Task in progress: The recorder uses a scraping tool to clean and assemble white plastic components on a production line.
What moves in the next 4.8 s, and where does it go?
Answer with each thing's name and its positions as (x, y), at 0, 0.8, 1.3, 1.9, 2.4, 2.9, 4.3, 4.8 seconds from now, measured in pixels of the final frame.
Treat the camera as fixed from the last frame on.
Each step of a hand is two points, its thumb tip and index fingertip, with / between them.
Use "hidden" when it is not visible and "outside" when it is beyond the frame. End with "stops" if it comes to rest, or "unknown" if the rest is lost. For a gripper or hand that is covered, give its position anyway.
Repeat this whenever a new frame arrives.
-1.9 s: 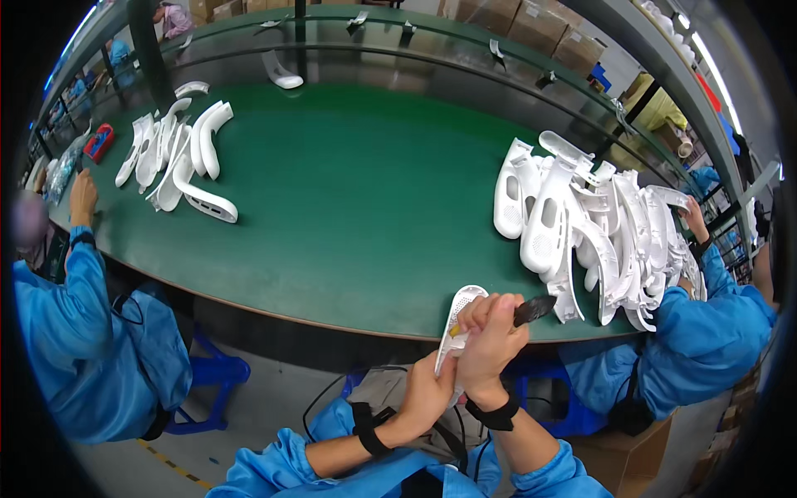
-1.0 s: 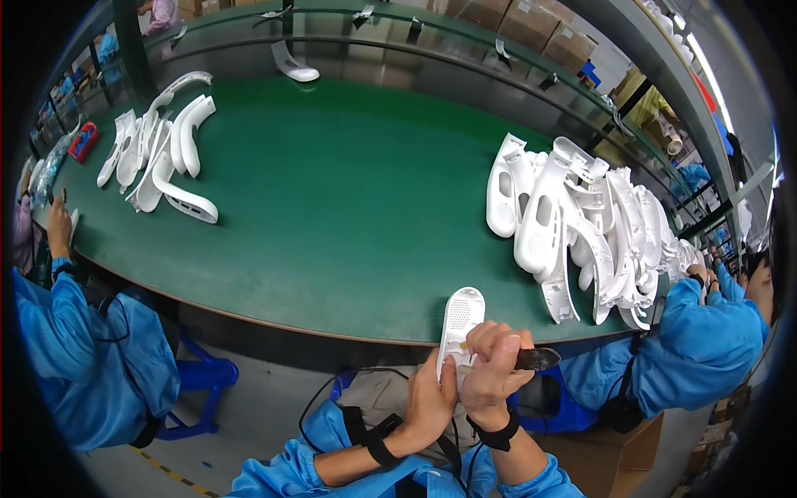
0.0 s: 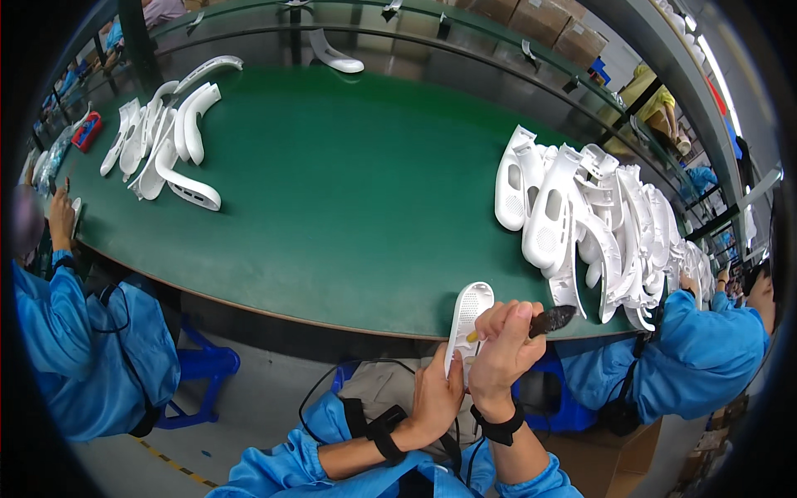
black-handled scraping tool: (528, 325) (564, 341) (522, 354) (512, 361) (514, 367) hidden (554, 382) (546, 366)
curved white plastic shell: (467, 334) (440, 343) (410, 346) (415, 320) (529, 77) (500, 81) stops
curved white plastic shell: (333, 56) (333, 56) (333, 56) (333, 56) (333, 56) (480, 54) (455, 357) (446, 347)
left hand: (459, 351)/(461, 352) (442, 349)/(454, 356) (431, 350)/(421, 369) (424, 323)/(416, 347) (354, 75)/(363, 80) (463, 100)/(454, 85) (437, 365)/(440, 344) (437, 349)/(447, 356)
right hand: (527, 304)/(512, 331) (560, 325)/(550, 345) (514, 352)/(517, 339) (504, 354)/(513, 337) (504, 360)/(518, 338) (499, 360)/(512, 345) (547, 385)/(536, 377) (537, 370)/(511, 361)

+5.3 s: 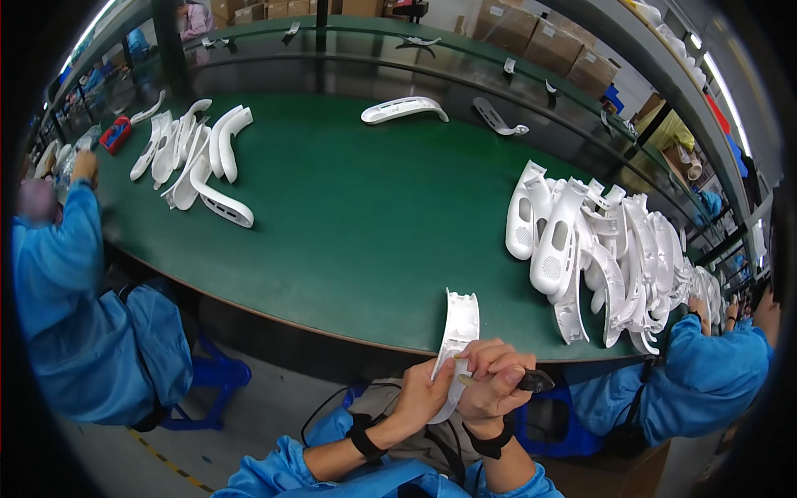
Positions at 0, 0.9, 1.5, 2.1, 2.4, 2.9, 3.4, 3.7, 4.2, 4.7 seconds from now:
black-handled scraping tool: (513, 380) (500, 350) (499, 361) (526, 383) (513, 386) (515, 370) (506, 372) (505, 327) (512, 407) (527, 396)
left hand: (451, 359)/(455, 370) (454, 363)/(455, 372) (455, 360)/(454, 370) (457, 360)/(459, 372) (456, 363)/(460, 375) (455, 362)/(459, 378) (455, 365)/(459, 377) (457, 364)/(459, 368) (448, 357)/(465, 371) (426, 367)/(456, 341)
right hand: (517, 373)/(496, 364) (496, 334)/(481, 342) (494, 350)/(480, 353) (543, 378)/(515, 375) (516, 382)/(495, 374) (515, 364)/(497, 361) (499, 359)/(489, 359) (492, 312)/(486, 324) (485, 401)/(493, 400) (503, 396)/(507, 398)

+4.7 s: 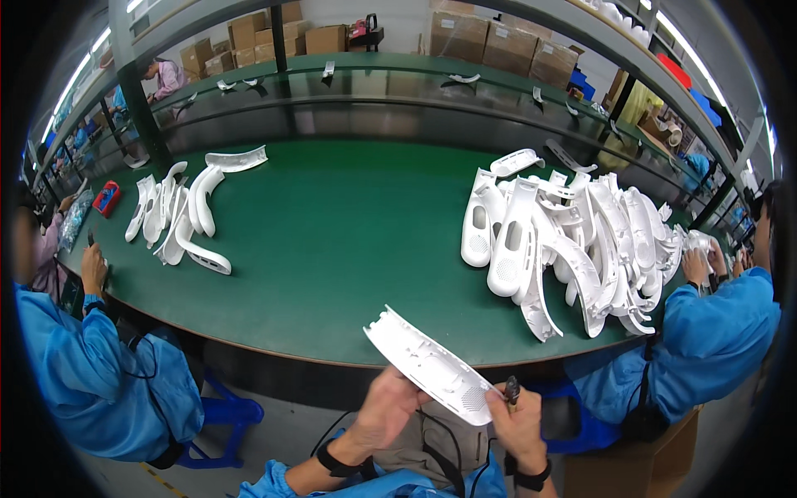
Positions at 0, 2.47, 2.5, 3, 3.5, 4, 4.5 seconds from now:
black-handled scraping tool: (512, 393) (479, 350) (496, 351) (493, 372) (479, 376) (443, 363) (444, 320)
left hand: (393, 375)/(427, 350) (419, 393)/(434, 394) (416, 388)/(430, 390) (413, 371)/(429, 378) (415, 372)/(432, 379) (418, 372)/(425, 388) (419, 372)/(429, 378)
right hand: (487, 396)/(492, 397) (474, 346)/(477, 341) (478, 345)/(485, 342) (474, 357)/(471, 367) (469, 360)/(459, 374) (437, 344)/(428, 359) (440, 301)/(431, 329)

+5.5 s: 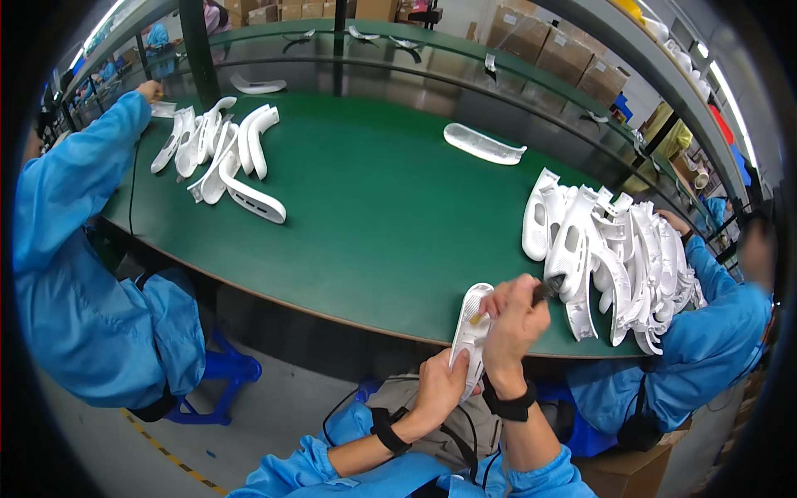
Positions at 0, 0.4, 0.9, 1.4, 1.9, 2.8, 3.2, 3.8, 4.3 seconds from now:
black-handled scraping tool: (526, 298) (526, 332) (521, 323) (535, 310) (538, 308) (577, 364) stops
curved white plastic shell: (471, 336) (472, 335) (467, 330) (464, 342) (475, 340) (594, 305) (617, 280) (606, 276) (518, 171)
left hand: (467, 351)/(473, 362) (466, 351)/(467, 361) (465, 351)/(468, 360) (464, 351)/(472, 360) (463, 349)/(471, 360) (450, 341)/(437, 355) (463, 318)/(447, 335) (461, 314)/(460, 332) (440, 156)/(444, 163)
right hand: (527, 279)/(511, 306) (528, 313)/(508, 333) (519, 303)/(502, 325) (536, 286)/(518, 311) (552, 290)/(528, 316) (581, 351)/(566, 366) stops

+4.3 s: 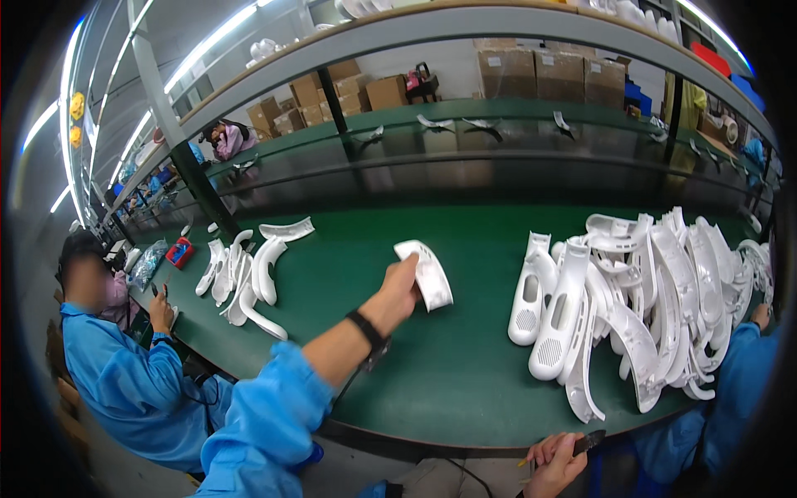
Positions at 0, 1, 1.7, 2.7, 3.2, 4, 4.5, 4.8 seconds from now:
black-handled scraping tool: (573, 447) hidden (560, 449) (550, 455) (548, 447) (507, 474) (467, 470) (461, 475)
curved white plastic shell: (428, 273) (512, 207) stops
curved white plastic shell: (286, 230) (301, 231) (381, 243) (428, 214) stops
curved white plastic shell: (558, 312) (558, 312) (558, 312) (558, 312) (539, 289) (458, 438) (464, 433) (467, 431)
left hand: (409, 255)/(420, 258) (310, 231)/(309, 228) (392, 194)/(392, 209) (493, 236)/(486, 227) (551, 300)/(537, 278) (458, 444)/(472, 455) stops
right hand: (570, 432)/(553, 455) (554, 446)/(544, 462) (545, 437)/(535, 453) (538, 441)/(531, 455) (537, 437)/(529, 451) (506, 464)/(494, 467) (461, 463)/(461, 459) (452, 467)/(457, 461)

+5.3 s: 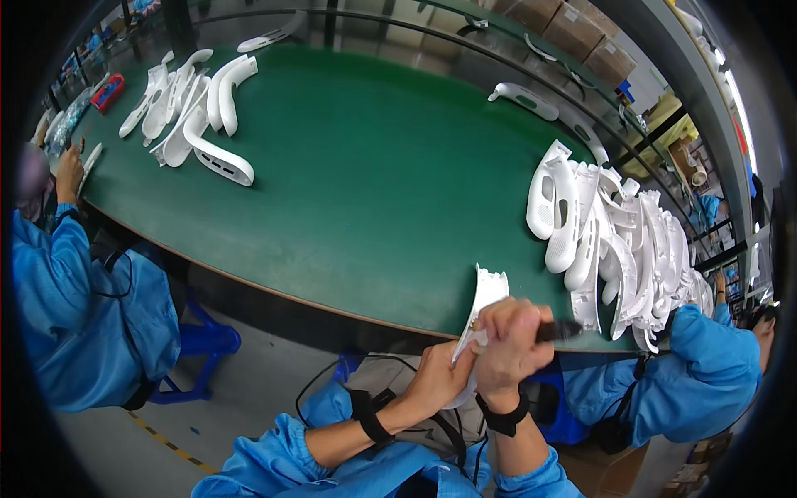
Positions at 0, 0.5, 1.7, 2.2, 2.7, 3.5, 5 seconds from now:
black-handled scraping tool: (533, 332) (540, 338) (554, 353) (563, 350) (585, 359) (552, 342) (550, 347)
curved white plastic shell: (478, 327) (476, 327) (484, 323) (484, 324) (466, 330) (484, 415) (476, 331)
left hand: (474, 345)/(471, 357) (473, 342)/(471, 360) (480, 347)/(482, 356) (479, 341)/(478, 354) (468, 341)/(480, 343) (457, 408)/(484, 375) (471, 347)/(476, 366)
right hand: (534, 309)/(516, 328) (550, 314)/(525, 335) (555, 332)/(535, 345) (570, 327)/(546, 346) (594, 337)/(570, 358) (532, 352)/(534, 345) (555, 329)/(531, 343)

